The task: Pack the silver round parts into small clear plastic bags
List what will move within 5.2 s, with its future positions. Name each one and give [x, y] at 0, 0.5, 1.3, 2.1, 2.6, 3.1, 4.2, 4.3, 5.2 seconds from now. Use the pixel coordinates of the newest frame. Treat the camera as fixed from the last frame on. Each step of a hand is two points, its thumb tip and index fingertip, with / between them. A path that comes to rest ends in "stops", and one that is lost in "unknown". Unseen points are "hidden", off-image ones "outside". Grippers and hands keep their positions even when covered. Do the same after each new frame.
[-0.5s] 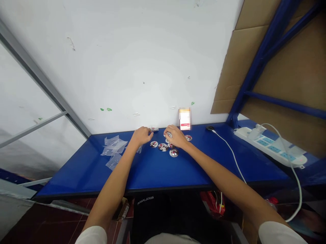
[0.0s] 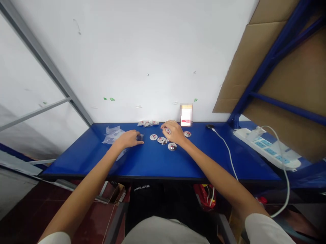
small clear plastic bag: [140, 137] [145, 131] [159, 118] [162, 121] stops
silver round part: [153, 137] [153, 137] [153, 137] [153, 137] [153, 137] [153, 137] [153, 137] [153, 137] [152, 130]
right hand: [164, 129]/[161, 131] [166, 127]/[164, 129] [164, 127]/[163, 127] [166, 131]/[167, 133] [162, 134]/[163, 121] [165, 130]/[164, 123] [166, 132]/[165, 126] stops

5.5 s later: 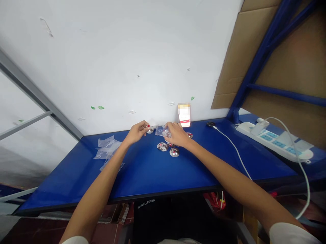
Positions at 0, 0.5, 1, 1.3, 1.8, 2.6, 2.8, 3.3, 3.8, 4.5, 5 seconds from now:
small clear plastic bag: [162, 131] [163, 130] [162, 130] [162, 132] [162, 134] [159, 132] [160, 130] [162, 127] [165, 122] [163, 128] [161, 130]
silver round part: [149, 129] [158, 130] [160, 130] [162, 132] [163, 136] [163, 135] [164, 131] [167, 128] [170, 125] [168, 128] [166, 131]
silver round part: [161, 146] [161, 146] [161, 146] [161, 146] [161, 146] [161, 146] [161, 146] [161, 146] [161, 146] [150, 128] [154, 130]
left hand: [151, 128]/[149, 129] [158, 129]/[157, 129] [151, 124]/[156, 121] [157, 130]/[159, 123] [158, 134]/[160, 133] [153, 125]/[155, 128] [153, 124]/[155, 126] [152, 123]/[154, 125] [160, 145]/[163, 141] [150, 127]/[148, 127] [152, 129]/[151, 128]
right hand: [166, 136]/[166, 129] [163, 137]/[163, 130] [161, 133]/[159, 135] [164, 136]/[159, 137] [166, 136]/[160, 138] [162, 129]/[158, 133] [165, 125]/[162, 130] [169, 120]/[165, 126] [174, 116]/[168, 122] [170, 120]/[165, 126] [167, 123]/[161, 127]

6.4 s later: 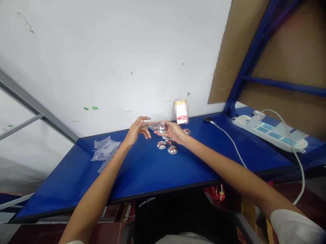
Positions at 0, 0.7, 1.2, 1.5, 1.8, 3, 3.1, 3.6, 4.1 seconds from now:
small clear plastic bag: [157, 126] [153, 131] [154, 135] [156, 134] [158, 130] [156, 132] [155, 132] [156, 136] [157, 140]
left hand: [144, 120]/[149, 121] [151, 124]/[151, 126] [152, 124]/[152, 130] [152, 126]/[150, 121] [154, 129]/[156, 123] [153, 128]/[154, 131] [153, 128]/[154, 131] [153, 131]/[151, 136] [154, 133]/[151, 139]
right hand: [165, 120]/[158, 123] [157, 130]/[156, 127] [156, 130]/[157, 130] [157, 128]/[157, 129] [158, 127]/[156, 125] [158, 129]/[159, 115] [158, 129]/[156, 123] [161, 129]/[158, 129] [159, 133]/[159, 134]

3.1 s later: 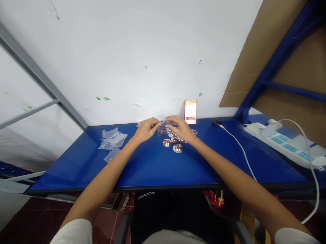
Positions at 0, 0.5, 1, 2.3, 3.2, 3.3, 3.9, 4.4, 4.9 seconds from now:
small clear plastic bag: [162, 128] [163, 132] [163, 137] [165, 135] [164, 133] stops
left hand: [161, 124]/[162, 127] [160, 127]/[158, 132] [161, 129]/[157, 135] [163, 134]/[164, 136] [164, 133]/[164, 133] [164, 133]/[163, 133] [162, 129]/[162, 131] [158, 131]/[161, 132] [161, 134]/[161, 135]
right hand: [166, 126]/[165, 120] [168, 126]/[165, 126] [166, 130]/[165, 130] [171, 134]/[167, 133] [167, 133]/[167, 134] [167, 133]/[167, 134] [165, 131]/[165, 131] [166, 132]/[165, 133] [166, 133]/[164, 134]

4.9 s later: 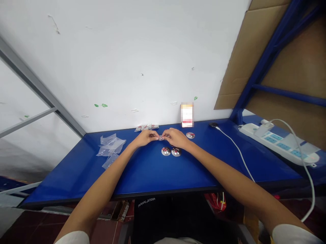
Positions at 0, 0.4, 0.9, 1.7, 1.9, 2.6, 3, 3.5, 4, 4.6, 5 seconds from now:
small clear plastic bag: [160, 138] [160, 139] [160, 139] [161, 137] [161, 137] [161, 136] [143, 122] [135, 127] [137, 128] [140, 127] [136, 128]
left hand: [159, 138]/[160, 139] [157, 137]/[159, 138] [159, 139]/[160, 140] [159, 138]/[158, 138] [157, 138]/[159, 138] [160, 137]/[160, 137] [143, 124]/[142, 123] [132, 131]/[134, 129] [132, 128]/[134, 126] [140, 122]/[140, 124] [131, 135]/[130, 131]
right hand: [164, 138]/[163, 138] [164, 138]/[162, 139] [164, 139]/[162, 140] [163, 138]/[159, 135] [162, 139]/[159, 133] [163, 137]/[158, 132] [164, 132]/[162, 125] [167, 133]/[161, 133] [168, 133]/[162, 133] [166, 135]/[163, 137] [157, 144]/[154, 147]

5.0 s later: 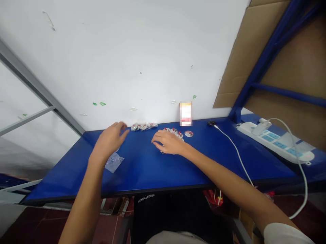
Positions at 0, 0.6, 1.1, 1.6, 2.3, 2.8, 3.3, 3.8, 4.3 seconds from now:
small clear plastic bag: [114, 162] [154, 139] [156, 123] [156, 124] [164, 128] [170, 124] [171, 126] [167, 127] [159, 136]
silver round part: [164, 149] [164, 149] [164, 149] [164, 149] [164, 149] [165, 149] [163, 145] [158, 132] [158, 121]
left hand: [129, 133]/[128, 130] [151, 141]/[154, 141] [153, 123]/[149, 122] [155, 125]/[153, 125] [156, 136]/[163, 124] [165, 149]/[165, 144] [163, 143]/[162, 143] [158, 132]/[159, 133] [155, 124]/[156, 124]
right hand: [155, 143]/[152, 145] [165, 130]/[162, 132] [162, 128]/[163, 121] [163, 128]/[165, 130] [171, 121]/[168, 120] [173, 121]/[168, 119] [172, 119]/[170, 116] [170, 118]/[168, 121] [164, 122]/[161, 124]

